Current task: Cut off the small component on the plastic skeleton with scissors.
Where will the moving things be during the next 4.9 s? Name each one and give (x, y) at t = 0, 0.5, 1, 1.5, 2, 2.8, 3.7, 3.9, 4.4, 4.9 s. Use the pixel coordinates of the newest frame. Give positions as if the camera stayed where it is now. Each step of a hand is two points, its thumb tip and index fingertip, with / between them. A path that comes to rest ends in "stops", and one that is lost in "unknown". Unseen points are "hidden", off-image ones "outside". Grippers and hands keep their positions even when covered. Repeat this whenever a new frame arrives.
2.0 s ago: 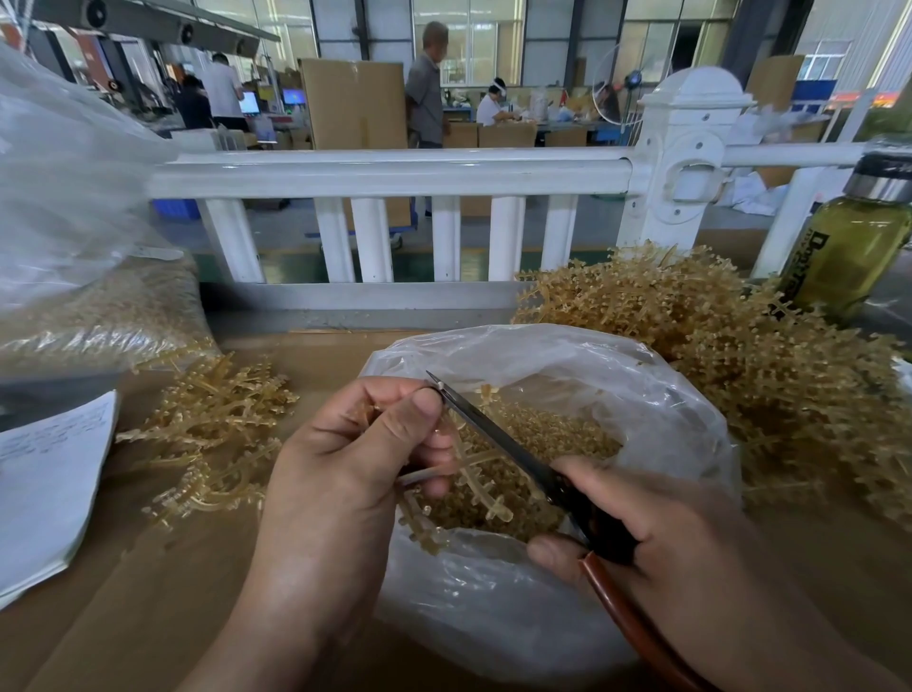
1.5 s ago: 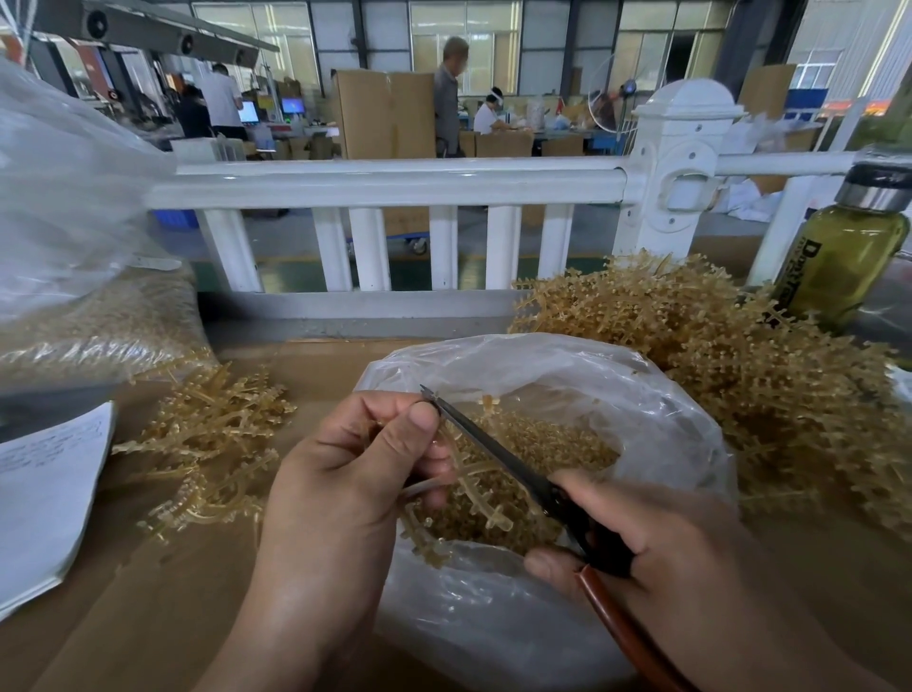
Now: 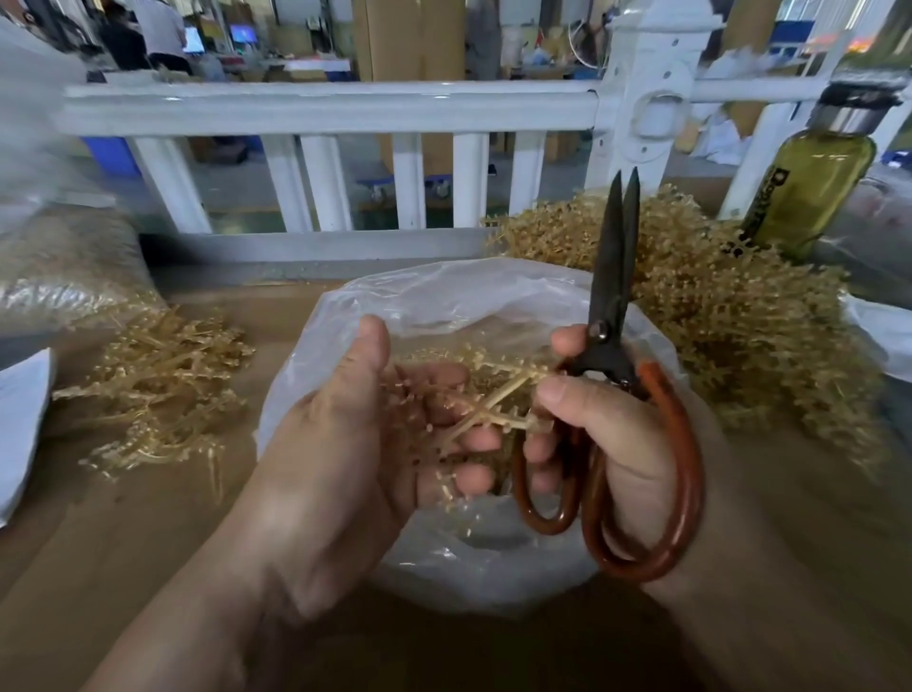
red-handled scissors: (608, 385) (666, 351) (645, 350) (655, 339) (531, 429) (525, 445) stops
amber three-branch plastic skeleton: (473, 411) (521, 356) (522, 389) (453, 318) (368, 268) (406, 286) (409, 292) (410, 293) stops
left hand: (375, 321)/(472, 383) (486, 421)/(486, 351) (473, 409)/(466, 348) (408, 321)/(387, 337) (321, 308)/(317, 315) (366, 327)/(363, 328) (369, 335)/(375, 339) stops
right hand: (541, 395)/(545, 347) (599, 356)/(607, 311) (583, 349)/(587, 313) (624, 327)/(606, 285) (486, 505)/(478, 398) (471, 508)/(475, 424) (473, 498)/(476, 417) (469, 499)/(474, 414) (473, 498)/(482, 413) (481, 489)/(494, 411)

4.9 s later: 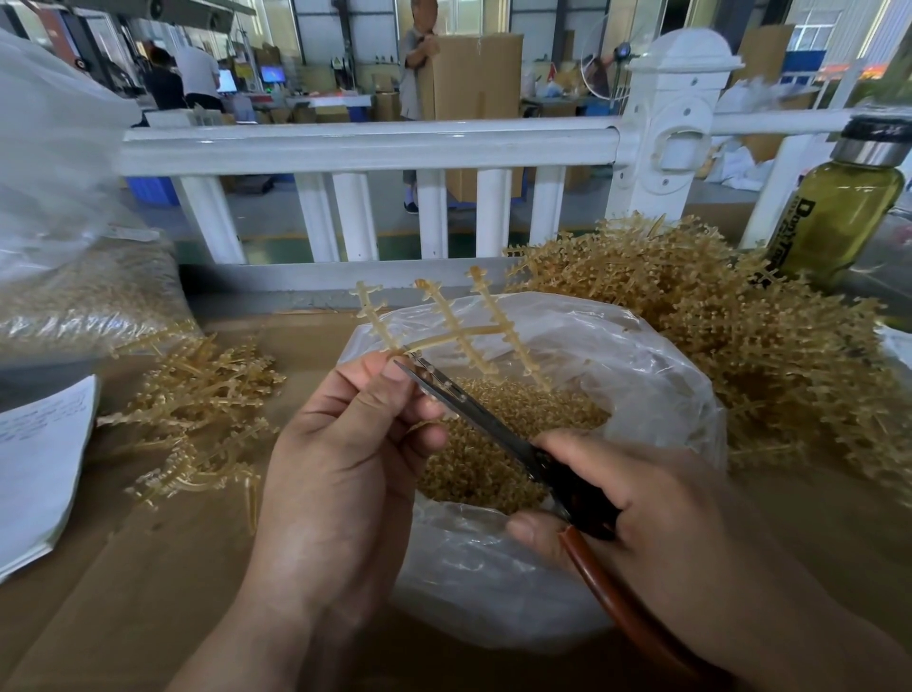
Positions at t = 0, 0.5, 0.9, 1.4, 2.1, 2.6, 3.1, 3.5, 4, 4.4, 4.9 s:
amber three-branch plastic skeleton: (455, 332) (451, 325) (453, 334) (449, 328) (449, 329) (462, 338) (458, 335) (449, 334) (435, 331) (438, 335) (443, 327)
left hand: (409, 371)/(417, 375) (404, 370)/(408, 381) (403, 372)/(401, 388) (402, 369)/(398, 383) (402, 372)/(402, 384) (412, 378)/(416, 390) (409, 373)/(409, 387) (400, 374)/(404, 386) (392, 368)/(396, 379) (394, 367)/(401, 375) (405, 358)/(411, 382)
right hand: (522, 536)/(528, 451) (509, 526)/(535, 495) (514, 529)/(531, 482) (503, 526)/(533, 493) (516, 520)/(537, 452) (517, 522)/(531, 469) (515, 520)/(539, 494) (517, 526)/(527, 482) (509, 518)/(521, 476) (511, 517)/(514, 470) (517, 520)/(520, 456)

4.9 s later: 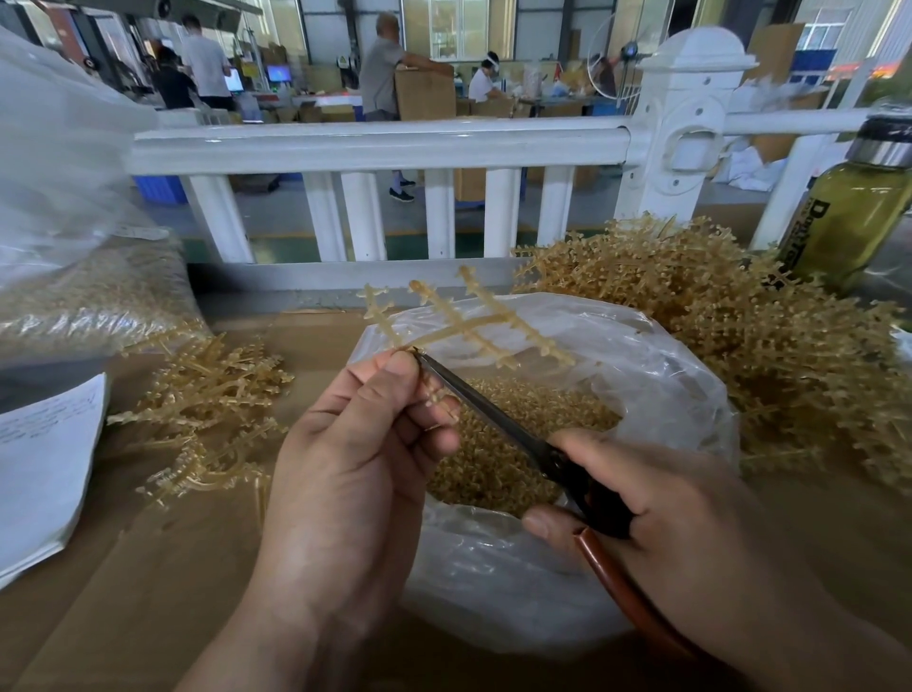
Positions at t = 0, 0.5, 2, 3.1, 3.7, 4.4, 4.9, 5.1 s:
amber three-branch plastic skeleton: (460, 327) (471, 332) (462, 361) (437, 347) (451, 347) stops
left hand: (421, 358)/(427, 381) (423, 374)/(434, 396) (401, 364)/(427, 374) (405, 371)/(406, 379) (421, 379)/(420, 391) stops
right hand: (534, 522)/(536, 458) (533, 516)/(533, 454) (532, 523)/(537, 468) (532, 534)/(537, 432) (541, 527)/(534, 471) (527, 515)/(540, 464) (534, 514)/(542, 468) (532, 520)/(538, 472)

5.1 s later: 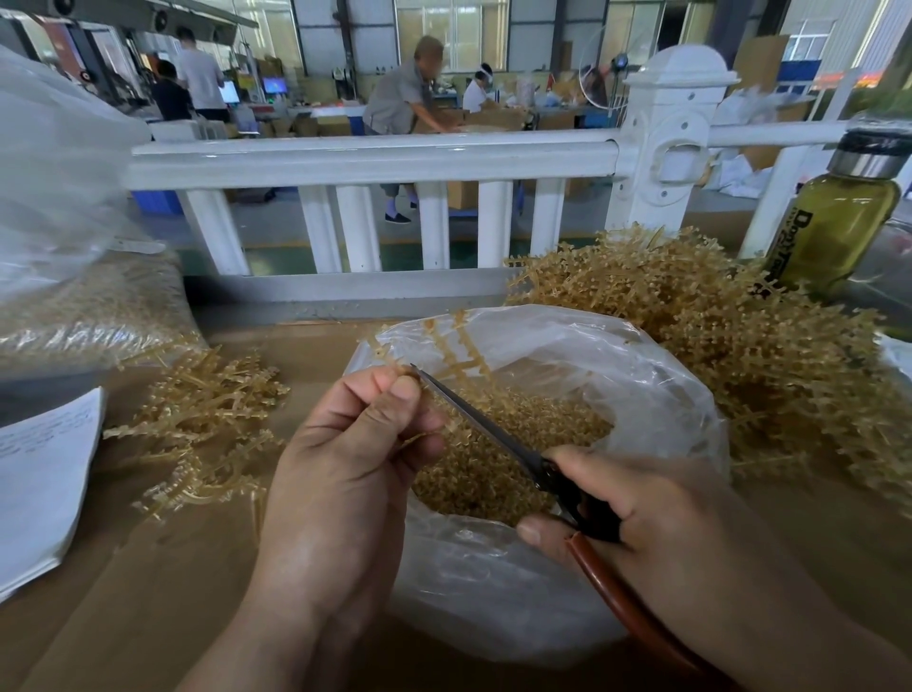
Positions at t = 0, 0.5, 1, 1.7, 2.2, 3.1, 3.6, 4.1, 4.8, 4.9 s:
amber three-branch plastic skeleton: (439, 361) (436, 364) (439, 360) (439, 392) (442, 429) (453, 442) (446, 443) (446, 442) (456, 440) (457, 441)
left hand: (413, 389)/(417, 401) (410, 392)/(416, 399) (414, 390)/(417, 400) (389, 370)/(417, 395) (393, 382)/(413, 395) (407, 380)/(424, 383) (401, 385)/(399, 390) (395, 379)/(405, 387) (403, 382)/(409, 387) (403, 383)/(409, 389)
right hand: (526, 530)/(533, 481) (527, 538)/(540, 480) (529, 537)/(544, 464) (534, 546)/(532, 479) (520, 532)/(537, 429) (521, 537)/(523, 465) (521, 538)/(533, 436) (521, 554)/(514, 454) (527, 536)/(532, 481) (529, 538)/(537, 485)

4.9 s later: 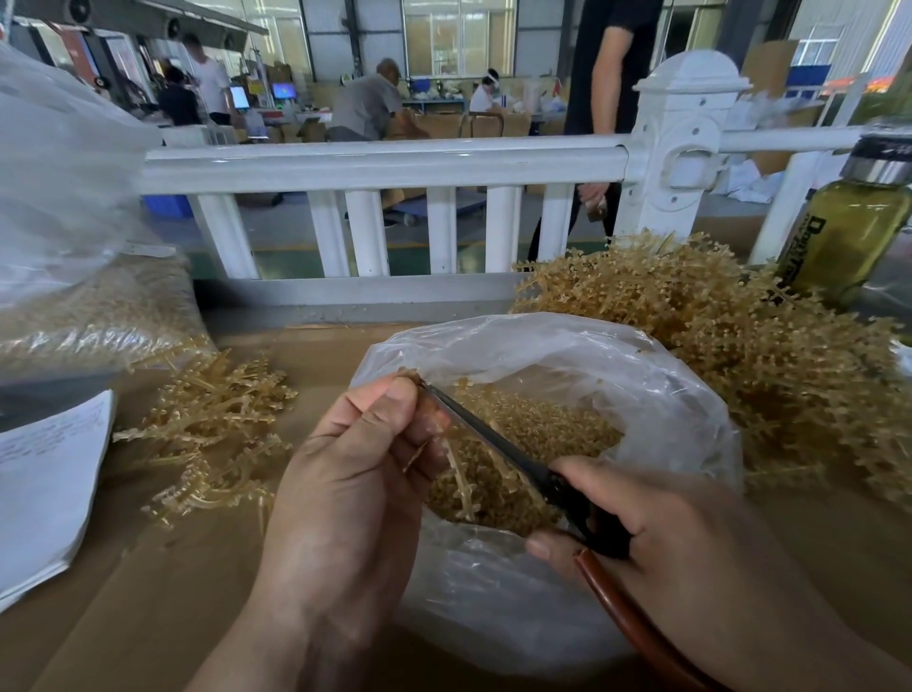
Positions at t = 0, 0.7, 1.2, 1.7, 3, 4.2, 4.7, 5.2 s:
red-handled scissors: (574, 504) (574, 510) (572, 510) (570, 511) (563, 508) (573, 504) (581, 504) (607, 484)
left hand: (410, 392)/(416, 397) (408, 393)/(411, 399) (413, 394)/(415, 400) (407, 392)/(415, 395) (407, 392)/(420, 408) (428, 396)/(438, 403) (429, 395)/(441, 403) (410, 398)/(427, 392)
right hand: (536, 549)/(543, 495) (529, 556)/(544, 468) (527, 553)/(547, 511) (526, 548)/(551, 520) (520, 550)/(527, 498) (527, 534)/(528, 488) (532, 532)/(546, 505) (540, 506)/(538, 455)

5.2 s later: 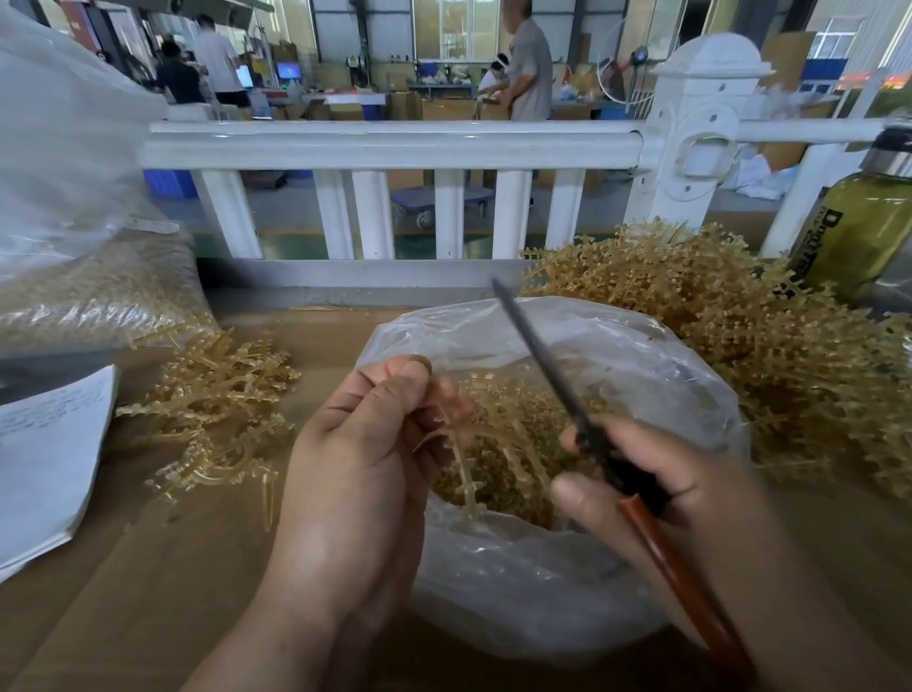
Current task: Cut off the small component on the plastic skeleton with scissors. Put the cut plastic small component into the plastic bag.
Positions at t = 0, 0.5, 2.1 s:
red-handled scissors: (620, 471) (682, 427) (688, 425)
amber three-branch plastic skeleton: (482, 435) (576, 483) hidden
left hand: (417, 378)/(435, 373) (520, 411)/(524, 417) (508, 508)/(484, 408)
right hand: (551, 491)/(547, 440) (604, 457)/(608, 383) (622, 409)/(631, 371)

